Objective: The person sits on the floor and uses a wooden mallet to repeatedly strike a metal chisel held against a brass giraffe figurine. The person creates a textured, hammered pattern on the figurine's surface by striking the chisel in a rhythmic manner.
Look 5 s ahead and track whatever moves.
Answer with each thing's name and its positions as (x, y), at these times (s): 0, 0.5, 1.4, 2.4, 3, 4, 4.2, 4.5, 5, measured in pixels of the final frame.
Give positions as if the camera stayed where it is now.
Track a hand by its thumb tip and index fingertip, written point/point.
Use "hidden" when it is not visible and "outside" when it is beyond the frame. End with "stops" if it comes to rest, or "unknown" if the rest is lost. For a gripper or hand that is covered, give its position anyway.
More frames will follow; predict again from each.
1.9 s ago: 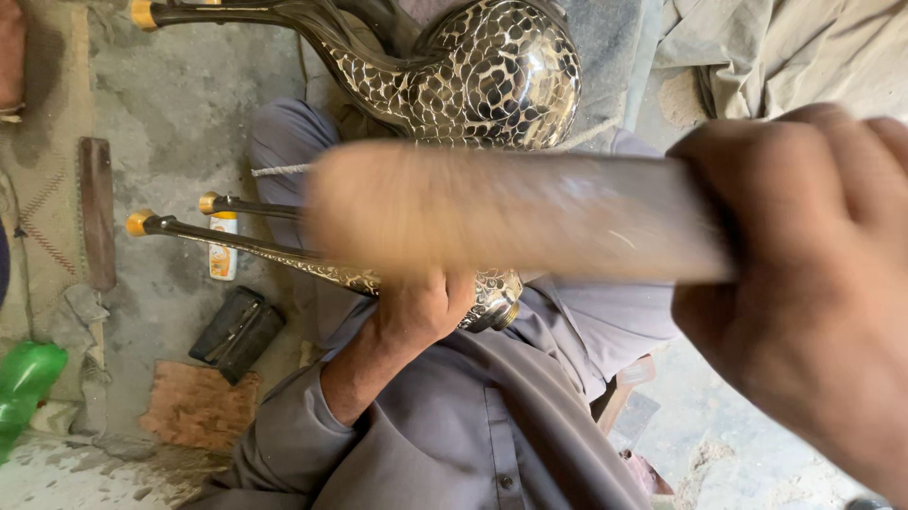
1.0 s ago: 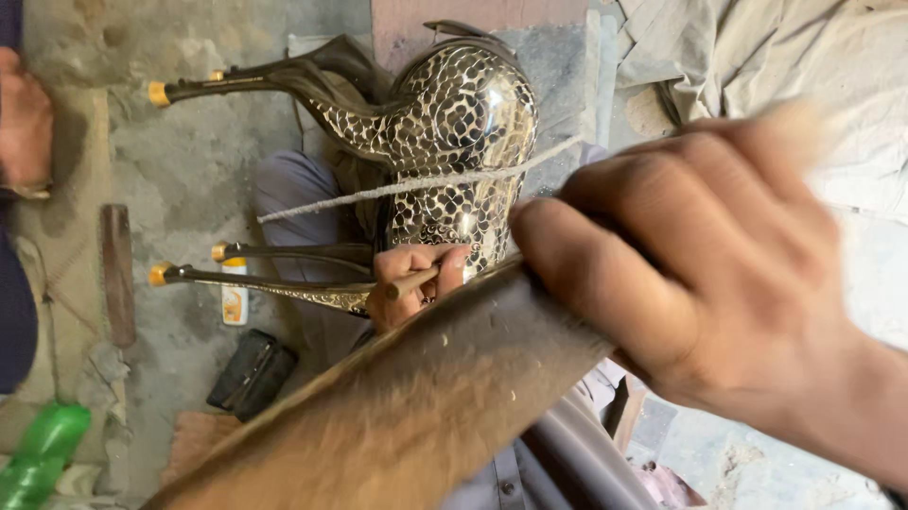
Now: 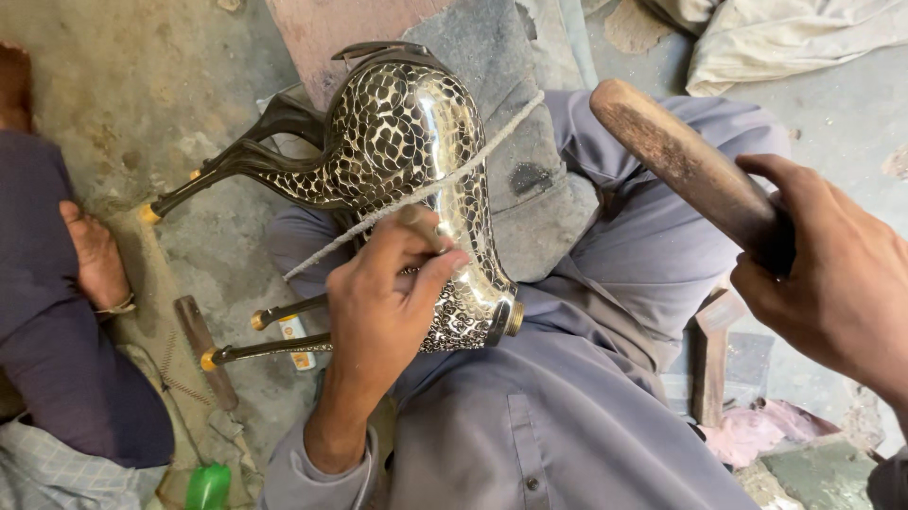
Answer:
wooden mallet stick: (702, 173) (659, 126) (697, 125) (607, 192) (612, 201) (524, 149) (559, 134) (533, 151) (623, 126)
metal chisel: (428, 232) (478, 214) (480, 210) (482, 215) (489, 214) (435, 237) stops
left hand: (454, 253)/(432, 221) (486, 236)/(476, 192) (486, 236)/(476, 193) (484, 237)/(480, 191) (487, 244)/(490, 196) (457, 256)/(433, 231) (459, 253)/(433, 246) (457, 254)/(434, 246) (456, 253)/(435, 234)
right hand: (738, 252)/(753, 162) (718, 185)/(721, 103) (683, 198)/(705, 134) (687, 220)/(707, 142) (697, 236)/(700, 170) (605, 149)/(559, 97) (616, 157)/(562, 103) (633, 156)/(572, 101) (667, 164)/(582, 102)

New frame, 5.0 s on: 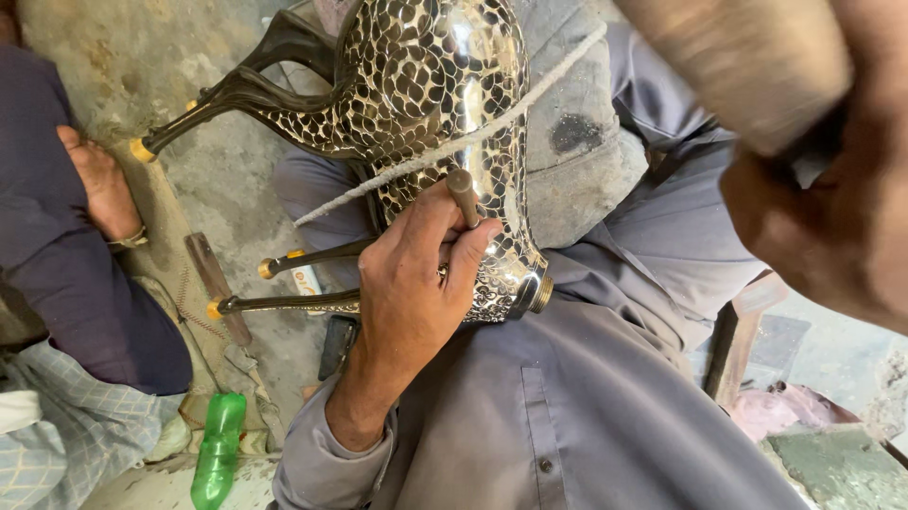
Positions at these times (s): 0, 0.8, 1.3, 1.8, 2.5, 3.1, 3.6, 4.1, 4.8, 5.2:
wooden mallet stick: (752, 71) (632, 143) (634, 110) (619, 120) (650, 103) (651, 64) (545, 159) (535, 143) (562, 159) (571, 161)
metal chisel: (465, 200) (469, 207) (471, 197) (488, 191) (435, 216) (431, 233) (449, 240) (454, 238) (460, 235) (452, 230)
left hand: (493, 221)/(469, 197) (494, 222)/(469, 198) (493, 224)/(468, 207) (500, 217)/(481, 174) (470, 221)/(445, 198) (479, 234)/(451, 237) (478, 235)/(454, 235) (478, 233)/(454, 234) (484, 237)/(457, 232) (483, 241)/(457, 228)
right hand: (801, 129)/(702, 30) (790, 154)/(723, 63) (801, 164)/(727, 74) (730, 156)/(705, 65) (756, 143)/(735, 73) (691, 122)/(607, 68) (741, 148)/(622, 74) (727, 146)/(641, 63) (742, 139)/(654, 57) (773, 147)/(677, 49)

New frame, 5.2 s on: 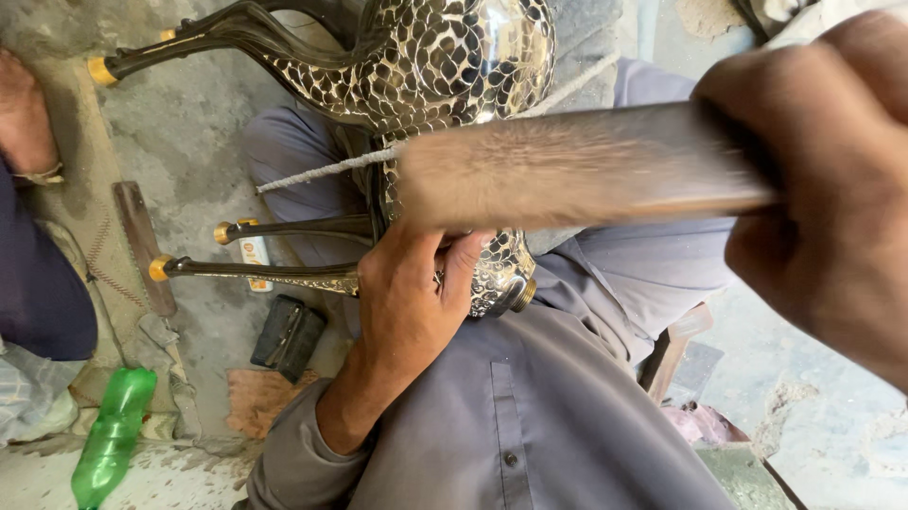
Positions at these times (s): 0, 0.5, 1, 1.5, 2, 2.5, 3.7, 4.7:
wooden mallet stick: (596, 167) (774, 79) (899, 189) (768, 264) (797, 250) (763, 213) (806, 191) (819, 198)
metal chisel: (458, 217) (451, 209) (378, 184) (468, 181) (497, 179) (542, 209) (555, 216) (564, 222)
left hand: (487, 233)/(463, 216) (486, 224)/(461, 217) (434, 213)/(392, 181) (490, 225)/(477, 186) (503, 225)/(500, 169) (518, 243)/(541, 191) (515, 241)/(548, 199) (518, 245)/(555, 206)
right hand: (778, 184)/(721, 80) (751, 183)/(725, 103) (773, 241)/(823, 217) (705, 299)/(750, 288) (723, 299)/(765, 279) (713, 289)/(767, 243) (708, 254)/(729, 220) (717, 257)/(747, 214)

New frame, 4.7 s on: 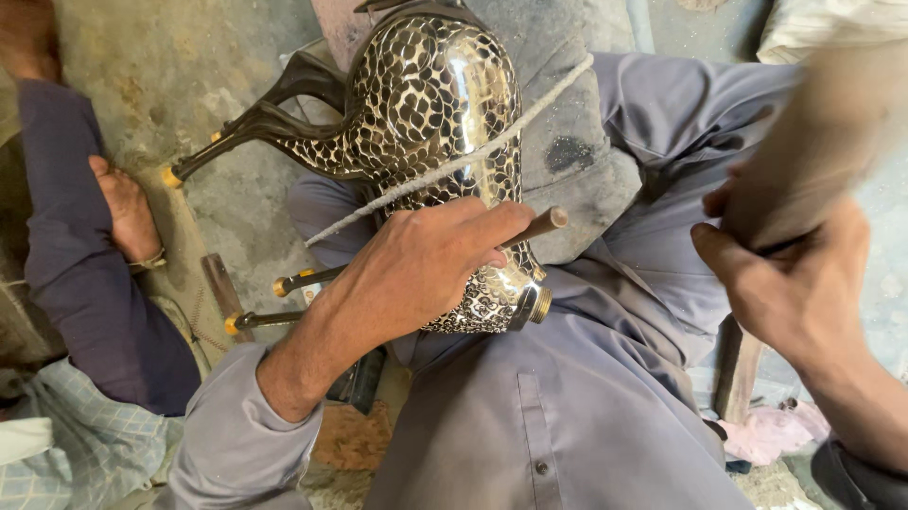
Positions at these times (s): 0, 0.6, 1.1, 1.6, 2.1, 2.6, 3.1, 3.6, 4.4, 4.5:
wooden mallet stick: (802, 156) (674, 215) (717, 158) (700, 189) (800, 189) (686, 228) (683, 209) (810, 207) (726, 148) (737, 167)
metal chisel: (536, 228) (541, 228) (535, 211) (550, 214) (559, 213) (567, 212) (572, 204) (376, 217) (510, 245) hidden
left hand: (500, 256)/(522, 216) (488, 243)/(526, 211) (510, 247)/(522, 203) (499, 230)/(531, 197) (491, 222)/(537, 195) (490, 219)/(548, 195) (514, 221)/(557, 184) (426, 224)/(387, 183) (539, 218)/(504, 211) (532, 221)/(504, 215)
right hand: (712, 234)/(730, 186) (735, 232)/(751, 191) (742, 218)/(759, 149) (721, 215)/(740, 178) (711, 233)/(737, 200) (715, 267)/(732, 233) (738, 249)/(752, 207) (753, 249)/(812, 223) (795, 177)/(802, 77) (794, 163)/(794, 52)

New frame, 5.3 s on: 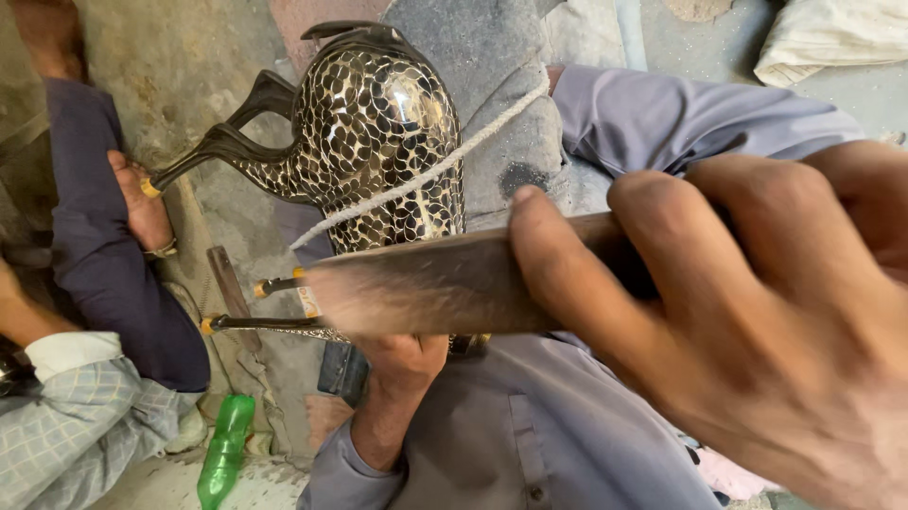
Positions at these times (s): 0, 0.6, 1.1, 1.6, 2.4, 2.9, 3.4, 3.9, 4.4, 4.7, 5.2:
wooden mallet stick: (525, 276) (478, 284) (488, 266) (386, 272) (738, 162) (630, 147) (689, 114) (757, 108) (615, 186) (689, 144) (696, 139)
metal chisel: hidden hidden hidden hidden (456, 249) (478, 243) (479, 239) (479, 240) (482, 247) (493, 230) (501, 234)
left hand: (428, 279)/(420, 270) (427, 289)/(433, 278) (438, 294)/(431, 280) (445, 294)/(431, 278) (478, 256)/(458, 232) (501, 253)/(481, 227) (501, 250)/(482, 220) (499, 250)/(482, 219) (500, 256)/(484, 223) (517, 259)/(496, 226) (512, 262)/(497, 219)
right hand: (596, 281)/(542, 202) (595, 270)/(549, 193) (620, 250)/(540, 175) (614, 230)/(561, 154) (696, 197)/(665, 140) (713, 189)/(677, 127) (694, 177)/(682, 118) (669, 186)/(655, 127) (728, 194)/(689, 127) (751, 218)/(715, 149) (702, 225)/(704, 129)

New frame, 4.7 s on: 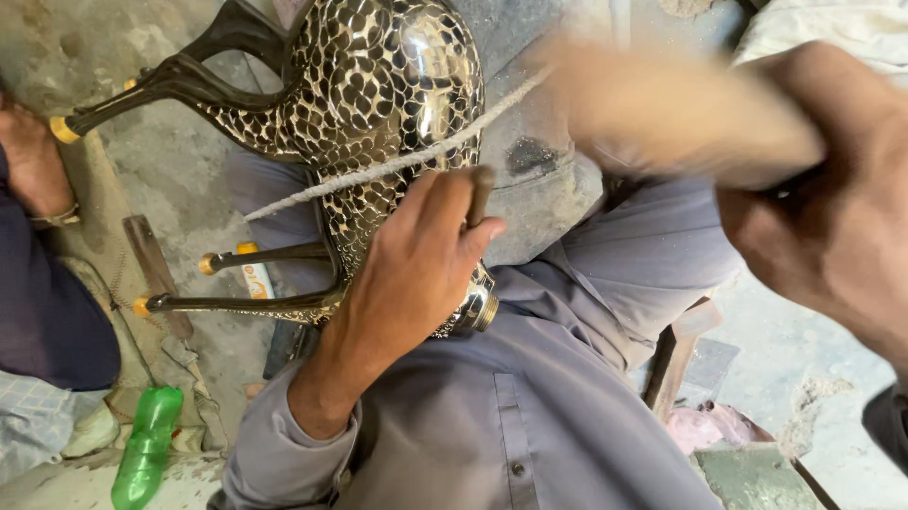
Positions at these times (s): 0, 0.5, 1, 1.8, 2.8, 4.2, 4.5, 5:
wooden mallet stick: (695, 116) (716, 107) (789, 112) (643, 153) (677, 170) (783, 178) (748, 178) (753, 186)
metal chisel: (478, 198) (488, 204) (486, 202) (493, 201) (509, 200) (505, 221) stops
left hand: (504, 233)/(482, 194) (499, 236)/(485, 186) (499, 234)/(486, 189) (502, 236)/(491, 182) (509, 243)/(497, 197) (492, 264)/(492, 218) (489, 267)/(483, 221) (488, 268)/(484, 221)
right hand: (748, 198)/(724, 122) (710, 201)/(727, 96) (754, 177)/(704, 102) (742, 175)/(691, 104) (756, 216)/(759, 140) (671, 255)/(710, 202) (669, 262)/(700, 211) (666, 265)/(696, 212)

